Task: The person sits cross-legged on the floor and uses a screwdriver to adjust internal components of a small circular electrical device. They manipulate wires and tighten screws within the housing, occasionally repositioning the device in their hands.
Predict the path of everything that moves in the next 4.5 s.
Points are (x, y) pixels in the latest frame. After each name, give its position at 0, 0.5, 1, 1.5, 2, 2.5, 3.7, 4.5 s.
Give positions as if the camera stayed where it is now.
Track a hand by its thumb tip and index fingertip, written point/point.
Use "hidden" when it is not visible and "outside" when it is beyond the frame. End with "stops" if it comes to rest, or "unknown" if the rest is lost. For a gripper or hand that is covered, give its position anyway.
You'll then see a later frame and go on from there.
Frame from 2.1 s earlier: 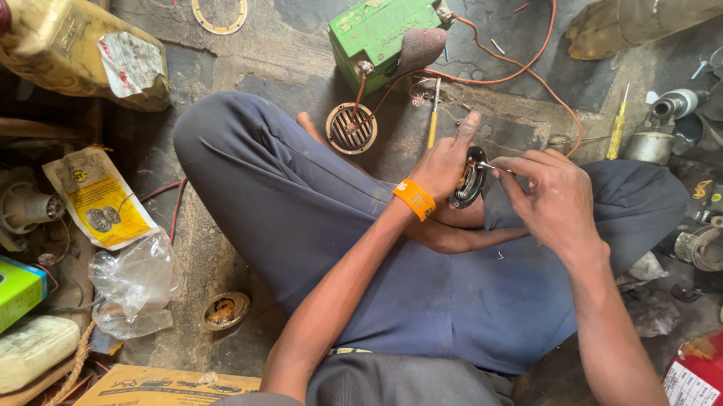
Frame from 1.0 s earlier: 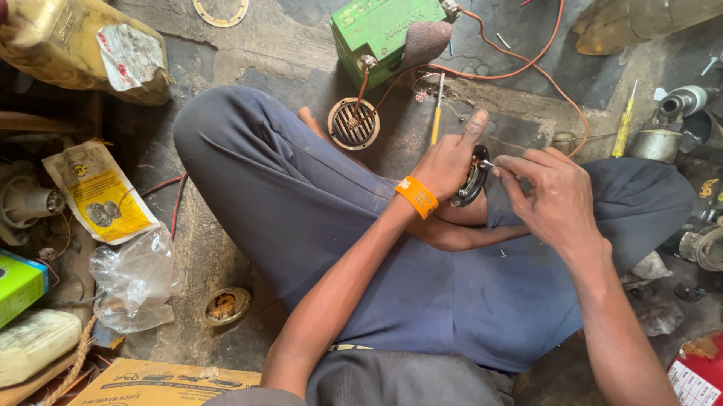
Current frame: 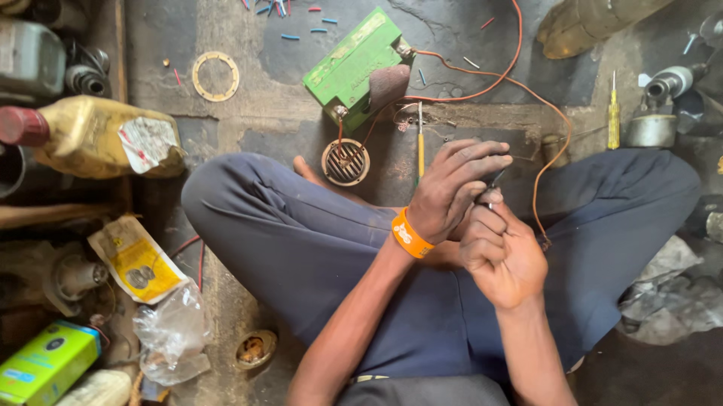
round black horn housing: (493, 178) (455, 179) (452, 191) (452, 195) (487, 183) (469, 185) (458, 184) (460, 183)
small silver wrench: (490, 203) (493, 200) (461, 183) (463, 185) (491, 190) hidden (472, 178) (484, 184)
left hand: (485, 183)/(502, 159) (435, 148)/(462, 156) (427, 141)/(456, 172) (438, 143)/(447, 184) (479, 187)/(495, 164) (480, 201)/(476, 163) (442, 160)/(447, 165) (471, 187)/(458, 165)
right hand: (500, 194)/(506, 203) (490, 200)/(473, 207) (473, 189)/(470, 177) (476, 191)/(470, 181) (502, 200)/(510, 215) (487, 214)/(482, 224) (484, 188)/(480, 174) (487, 192)/(485, 198)

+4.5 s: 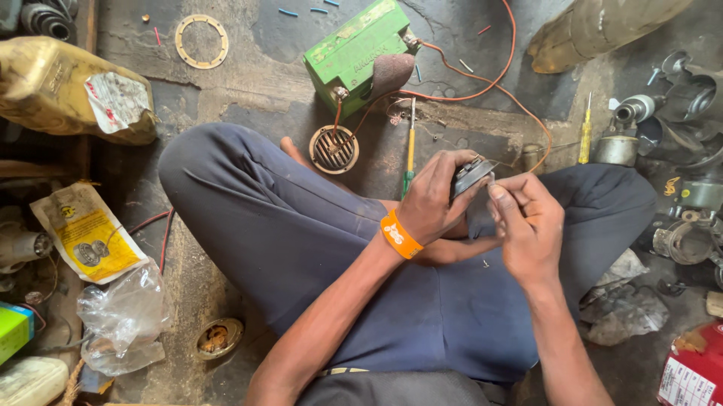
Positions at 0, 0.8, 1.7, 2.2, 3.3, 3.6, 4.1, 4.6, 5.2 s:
round black horn housing: (472, 176) (464, 163) (476, 156) (477, 160) (470, 167) (476, 185) (477, 210) stops
small silver wrench: (493, 180) (482, 214) (463, 191) (467, 193) (480, 172) (502, 183) (537, 200) (494, 203) (510, 211)
left hand: (481, 181)/(472, 158) (448, 139)/(451, 145) (464, 147)/(459, 151) (466, 152)/(459, 153) (477, 173)/(464, 139) (463, 206)/(480, 155) (458, 227)/(474, 177) (467, 227)/(479, 179) (460, 228)/(471, 191)
right hand: (495, 188)/(492, 194) (490, 199)/(480, 199) (470, 185)/(469, 174) (473, 185)/(477, 177) (484, 192)/(493, 169) (481, 190)/(478, 167) (540, 212)/(531, 186) (512, 217)/(505, 207) (512, 215)/(499, 207)

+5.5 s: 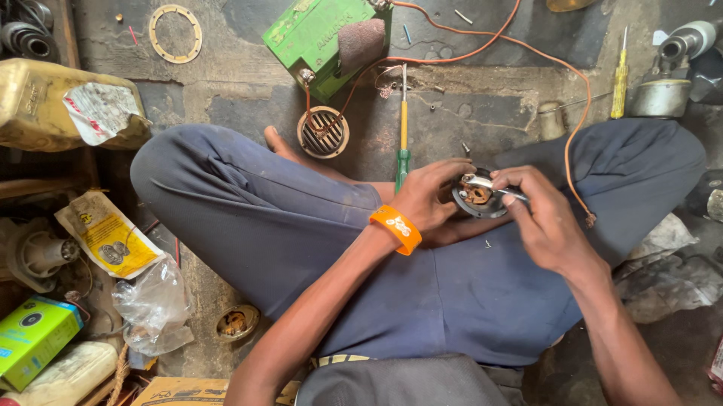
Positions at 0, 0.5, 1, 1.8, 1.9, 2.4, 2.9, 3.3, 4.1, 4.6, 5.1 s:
round black horn housing: (479, 194) (489, 192) (490, 200) (458, 182) (449, 178) (403, 142) (400, 156) (426, 175) (430, 180) (432, 181) (439, 185)
long yellow screwdriver with green handle: (403, 127) (403, 127) (403, 127) (403, 127) (403, 127) (403, 127) (469, 149) (492, 227) (485, 215) (492, 211) (496, 228)
left hand: (453, 201)/(469, 167) (463, 209)/(474, 171) (472, 207)/(475, 184) (453, 187)/(449, 176) (465, 195)/(443, 175) (408, 151)/(378, 138) (419, 165)/(392, 148) (444, 188)/(415, 168) (448, 190)/(418, 172) (446, 187)/(417, 171) (449, 196)/(424, 173)
right hand: (506, 197)/(496, 184) (517, 189)/(503, 176) (533, 200)/(507, 185) (475, 189)/(462, 181) (473, 192)/(459, 181) (442, 166)/(433, 148) (476, 192)/(484, 181) (528, 267)/(529, 232) (528, 250)/(522, 226) (546, 264)/(535, 225) (525, 271)/(540, 246)

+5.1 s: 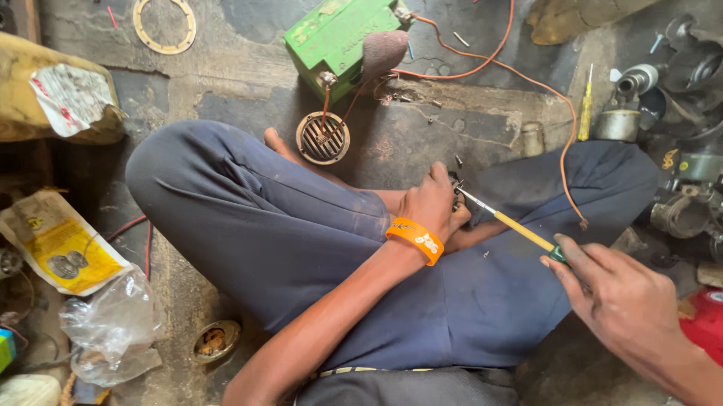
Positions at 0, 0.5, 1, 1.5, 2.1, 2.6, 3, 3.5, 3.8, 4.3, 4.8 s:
round black horn housing: (454, 191) (458, 190) (459, 185) (469, 198) (463, 197) (467, 209) (464, 201) (469, 197) (470, 196) hidden hidden
long yellow screwdriver with green handle: (524, 231) (528, 239) (522, 233) (546, 251) (530, 230) (519, 258) (513, 240) (511, 218) (522, 223) (517, 249) (529, 231)
left hand: (463, 201)/(440, 179) (460, 203)/(445, 181) (465, 204)/(446, 182) (471, 215)/(462, 183) (470, 212)/(451, 189) (460, 214)/(451, 193) (474, 211)/(448, 189) (465, 209)/(452, 187) (464, 207)/(454, 185) (463, 205)/(459, 192) (469, 212)/(458, 187)
right hand: (549, 271)/(562, 248) (550, 261)/(545, 262) (560, 262)/(550, 247) (552, 286)/(554, 274) (566, 275)/(567, 254) (558, 290)/(538, 301) (548, 282)/(544, 246) (562, 286)/(545, 244) (573, 287)/(559, 253) (567, 287)/(532, 279) (578, 291)/(577, 248)

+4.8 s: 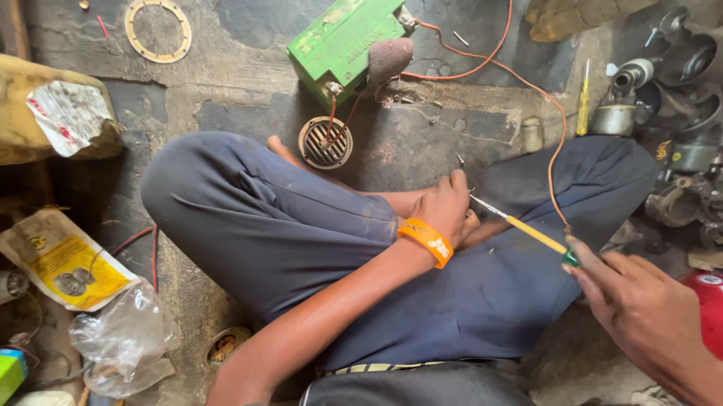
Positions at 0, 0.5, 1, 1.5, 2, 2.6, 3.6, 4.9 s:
round black horn housing: hidden hidden hidden (479, 206) (481, 218) stops
long yellow screwdriver with green handle: (535, 235) (528, 236) (531, 243) (575, 245) (554, 253) (556, 245) (554, 249) (559, 231)
left hand: (467, 211)/(455, 187) (463, 209)/(457, 191) (459, 203)/(454, 191) (498, 222)/(468, 199) (490, 240)/(470, 210) stops
right hand: (574, 283)/(573, 244) (577, 289)/(553, 240) (565, 284)/(558, 255) (613, 282)/(605, 249) (609, 290)/(594, 262) (620, 283)/(600, 260) (610, 279)/(594, 257) (634, 254)/(604, 233)

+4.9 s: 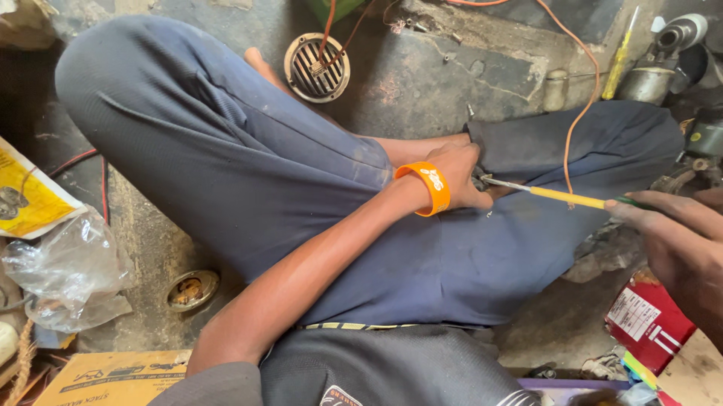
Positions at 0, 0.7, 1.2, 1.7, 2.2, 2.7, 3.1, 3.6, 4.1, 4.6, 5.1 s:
round black horn housing: (480, 178) (478, 180) (478, 190) (479, 193) (479, 191) (477, 192) (476, 185) (475, 106) (461, 84) (483, 71) (473, 48)
long yellow screwdriver with green handle: (567, 197) (552, 198) (542, 199) (551, 196) (556, 207) (554, 217) (560, 197) (612, 136) outside stops
left hand: (486, 202)/(466, 168) (484, 196)/(464, 167) (479, 202)/(463, 172) (483, 204)/(464, 166) (482, 203)/(462, 164) (479, 198)/(463, 162) (480, 198)/(466, 165) (491, 124)/(462, 81) (490, 93)/(468, 56) (504, 75)/(500, 28) (488, 48)/(474, 22)
right hand: (644, 229)/(620, 203) (630, 249)/(568, 205) (639, 249)/(573, 201) (596, 222)/(587, 196) (594, 234)/(588, 224) (592, 244)/(586, 229) (592, 220)/(574, 204) (626, 190)/(629, 156) (500, 59)/(496, 36) (504, 68)/(472, 46) (465, 81)/(450, 80)

